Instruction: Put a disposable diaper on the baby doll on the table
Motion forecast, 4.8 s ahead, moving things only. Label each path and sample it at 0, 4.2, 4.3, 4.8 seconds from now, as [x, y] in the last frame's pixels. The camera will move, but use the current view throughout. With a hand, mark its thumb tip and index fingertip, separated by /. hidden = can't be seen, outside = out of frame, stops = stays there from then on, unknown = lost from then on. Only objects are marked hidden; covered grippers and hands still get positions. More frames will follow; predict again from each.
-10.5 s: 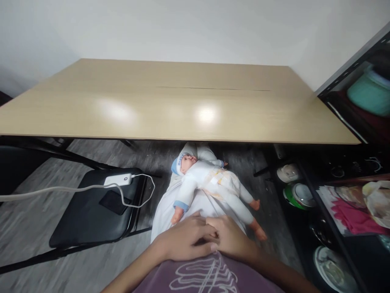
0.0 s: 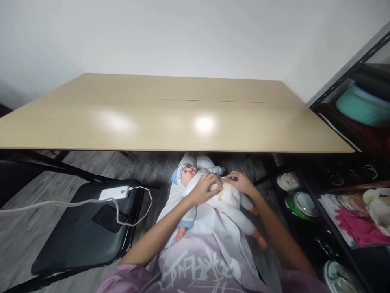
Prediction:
baby doll in white outfit: [212, 190] [204, 207] [203, 207] [199, 214]
white disposable diaper: [228, 196] [217, 185] stops
left hand: [222, 189]/[222, 189] [221, 230]/[224, 224] [222, 229]/[224, 225] [207, 250]/[218, 237]
right hand: [225, 178]/[224, 181] [221, 155]/[217, 159] [224, 153]/[219, 159] [200, 183]/[201, 178]

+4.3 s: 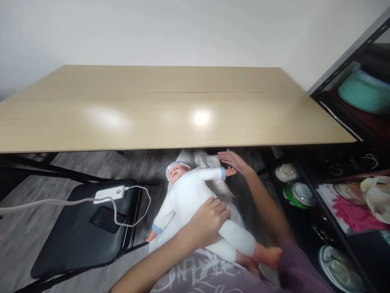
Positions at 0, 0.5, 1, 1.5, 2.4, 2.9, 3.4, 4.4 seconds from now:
baby doll in white outfit: [201, 207] [196, 216] [204, 213] [208, 159] [202, 113] [199, 89] [200, 89] [198, 81]
white disposable diaper: [216, 182] [216, 182] hidden hidden hidden hidden hidden [211, 176]
left hand: [222, 227]/[224, 223] [206, 250]/[217, 237] [165, 197]/[154, 181] [180, 147]/[176, 136] [175, 106]/[167, 105] [173, 90]/[166, 83] [169, 92]/[165, 85] [198, 168]/[197, 173]
right hand: [222, 148]/[216, 155] [197, 181]/[198, 176] [217, 183]/[213, 167] [235, 136]/[233, 132] [220, 104]/[226, 103] [216, 89]/[223, 84] [221, 91]/[228, 90] [231, 161]/[232, 163]

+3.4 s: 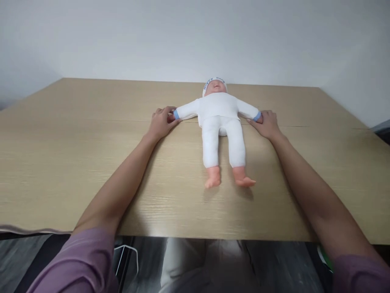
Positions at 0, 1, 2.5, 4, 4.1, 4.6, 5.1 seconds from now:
baby doll in white outfit: [220, 116] [236, 140] [236, 140] [224, 118] [224, 106] [224, 105] [222, 109]
white disposable diaper: hidden [237, 272] [238, 270] [228, 228] [228, 216] [220, 180] [213, 152]
left hand: [179, 120]/[175, 110] [219, 265]/[213, 256] outside/[226, 269] [248, 158]/[255, 150] [255, 144]/[257, 123] [259, 113]/[253, 95] [248, 120]/[246, 103]
right hand: [247, 119]/[256, 116] [272, 251]/[270, 245] outside/[274, 269] [213, 204]/[209, 178] [208, 184]/[207, 162] unknown

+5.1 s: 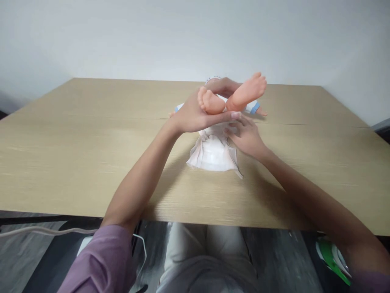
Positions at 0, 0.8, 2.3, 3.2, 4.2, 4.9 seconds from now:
baby doll in white outfit: [219, 106] [216, 116] [217, 131] stops
white disposable diaper: [213, 148] [214, 150] [217, 120] [218, 144] [217, 138] [214, 141]
left hand: [242, 115]/[242, 101] [193, 166]/[200, 148] [207, 103]/[209, 106] [240, 126]/[234, 122] [207, 125]/[207, 116] [188, 122]/[180, 132]
right hand: [224, 129]/[224, 121] [243, 152]/[229, 153] [229, 108]/[227, 111] [244, 140]/[251, 140] [233, 137]/[226, 124] [200, 131]/[199, 125]

